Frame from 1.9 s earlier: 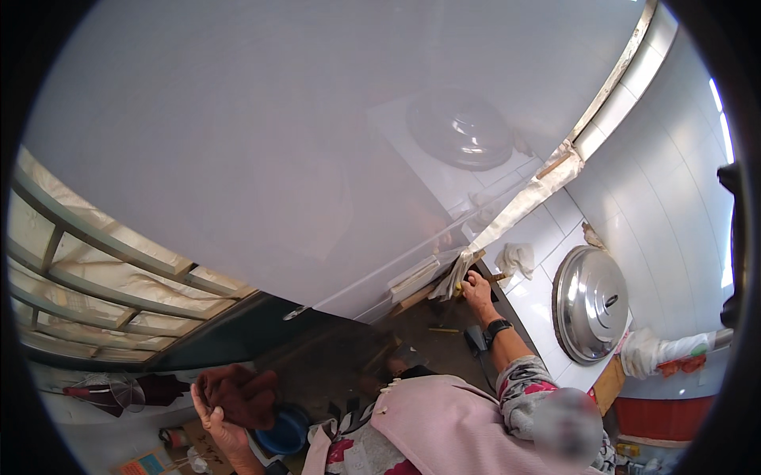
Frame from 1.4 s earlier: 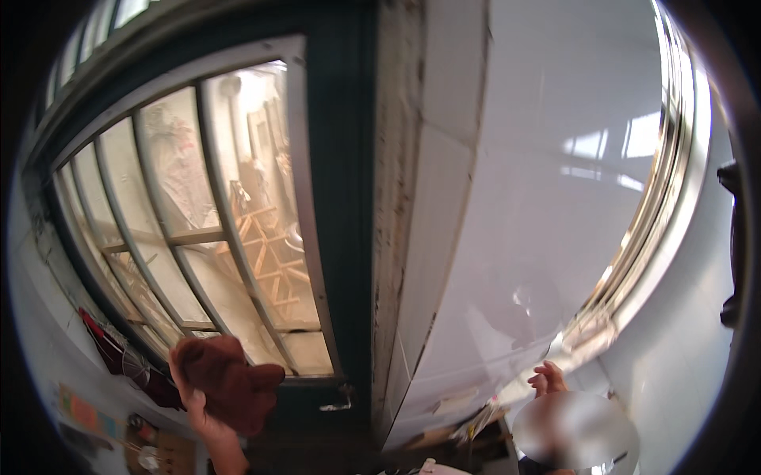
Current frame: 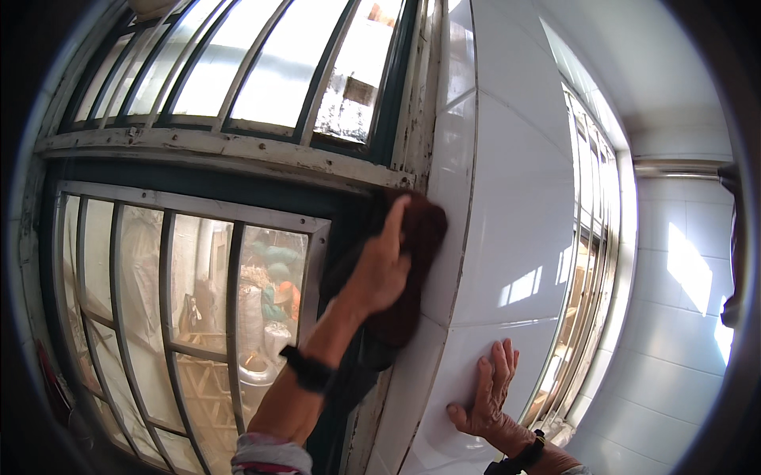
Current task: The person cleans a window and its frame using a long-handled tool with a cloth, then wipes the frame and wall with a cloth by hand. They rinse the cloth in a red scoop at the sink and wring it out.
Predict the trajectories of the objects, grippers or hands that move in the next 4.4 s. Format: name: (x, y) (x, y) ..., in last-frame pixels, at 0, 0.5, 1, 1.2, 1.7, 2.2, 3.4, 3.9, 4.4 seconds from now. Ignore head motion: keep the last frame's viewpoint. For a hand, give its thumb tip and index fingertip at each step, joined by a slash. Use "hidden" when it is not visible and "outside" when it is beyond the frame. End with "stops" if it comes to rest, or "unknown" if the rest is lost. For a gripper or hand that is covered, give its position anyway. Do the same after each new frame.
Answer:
brown and grey cleaning cloth: (413, 261) (415, 264) (417, 272) (425, 195) (421, 220) (424, 231) (421, 257) (415, 282) (420, 297)
left hand: (405, 251)/(401, 192) (409, 251)/(401, 197) (416, 257)/(408, 200) (437, 159)/(410, 116) (426, 188)/(414, 132) (425, 203)/(427, 145) (423, 268)/(404, 216) (421, 243)/(415, 192) (417, 261)/(417, 204)

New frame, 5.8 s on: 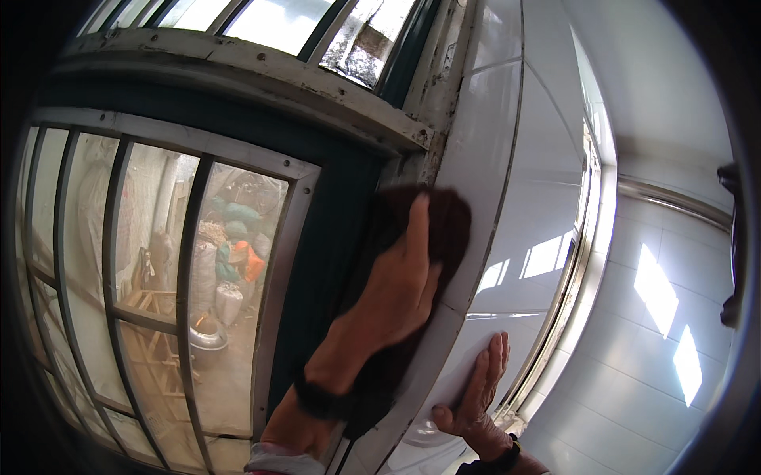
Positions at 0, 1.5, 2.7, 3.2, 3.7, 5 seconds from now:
brown and grey cleaning cloth: (416, 279) (296, 460) (359, 277) (334, 172) (309, 146) (267, 226)
left hand: (431, 287)/(417, 214) (293, 446)/(272, 404) (363, 160)/(343, 83) (382, 127)/(401, 82) (376, 121)/(399, 78) (282, 157)/(313, 141)
right hand: (434, 406)/(485, 350) (436, 394)/(478, 344) (431, 394)/(472, 348) (434, 399)/(463, 356) (439, 401)/(463, 362) (454, 401)/(479, 359)

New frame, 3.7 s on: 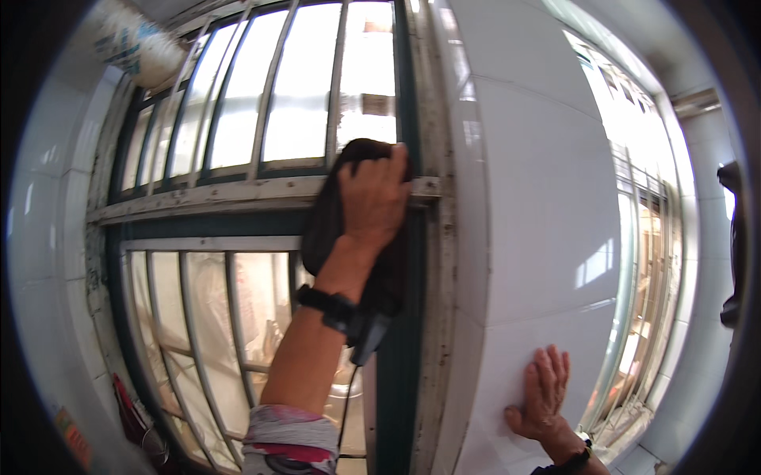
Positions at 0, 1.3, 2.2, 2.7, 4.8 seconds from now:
brown and grey cleaning cloth: (354, 226) (348, 288) (282, 411) (284, 438) (238, 451)
left hand: (398, 185)/(394, 146) (344, 235)/(360, 218) (259, 359)/(271, 353) (276, 430)/(254, 412) outside/(258, 450)
right hand: (508, 406)/(530, 366) (524, 405)/(544, 362) (525, 398)/(539, 357) outside/(303, 455) (258, 458)/(231, 448)

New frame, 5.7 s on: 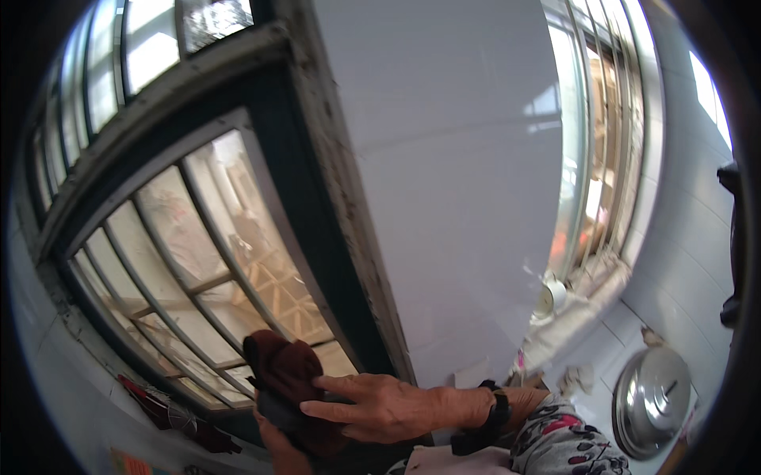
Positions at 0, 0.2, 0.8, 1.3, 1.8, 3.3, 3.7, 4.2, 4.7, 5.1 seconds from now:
brown and grey cleaning cloth: (291, 382) (289, 387) (327, 378) (303, 461) (351, 458) (140, 208) (253, 165) (224, 147) (254, 262) (176, 221)
left hand: (254, 402)/(271, 376) (264, 410)/(290, 386) (302, 382)/(324, 368) (286, 464)/(283, 453) (348, 473)/(342, 460) (161, 189)/(170, 206) (270, 188)/(258, 174) (245, 166)/(236, 149) (252, 256)/(241, 246) (193, 226)/(187, 212)
right hand: (347, 424)/(310, 400) (445, 432)/(431, 418) (503, 425)/(503, 419) (444, 446)/(437, 438) outside/(363, 467) (423, 327)/(413, 317) (420, 323)/(411, 312) (432, 328)/(425, 320) (431, 324)/(422, 317) (438, 325)/(426, 324)

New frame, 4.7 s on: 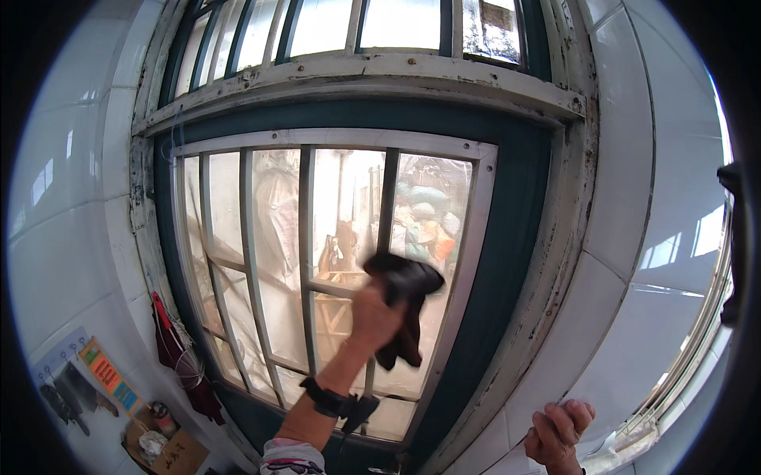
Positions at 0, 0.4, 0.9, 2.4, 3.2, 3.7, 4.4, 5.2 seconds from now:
brown and grey cleaning cloth: (404, 297) (336, 205) (317, 296) (286, 345) (400, 369) (458, 273) (393, 412) (495, 409)
left hand: (407, 291)/(398, 273) (351, 221)/(353, 203) (321, 292)/(320, 274) (299, 348)/(301, 343) (401, 380)/(406, 367) (440, 307)/(454, 289) (387, 413)/(391, 400) (474, 417)/(471, 395)
right hand: (541, 430)/(539, 421) (543, 432)/(537, 428) (542, 429)/(542, 418) (547, 429)/(549, 417) (540, 429)/(533, 422) (535, 428)/(526, 426) (507, 423)/(511, 416) outside/(489, 461)

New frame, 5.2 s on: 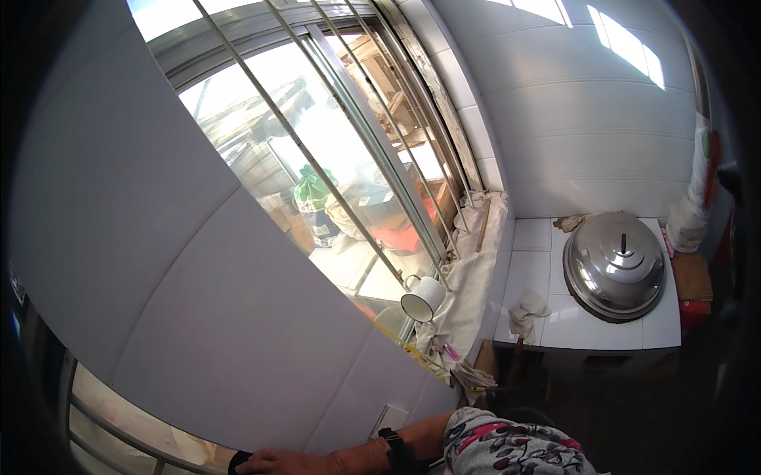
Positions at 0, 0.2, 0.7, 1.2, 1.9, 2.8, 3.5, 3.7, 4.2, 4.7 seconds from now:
brown and grey cleaning cloth: (240, 462) (245, 474) outside outside hidden hidden hidden hidden hidden hidden
left hand: (259, 464)/(247, 450) outside/(250, 466) outside outside unknown
right hand: outside outside outside outside (92, 394)/(65, 381) (93, 387)/(62, 379) (87, 392)/(62, 377) (85, 400)/(61, 380) (91, 387)/(62, 381) (92, 383)/(62, 379)

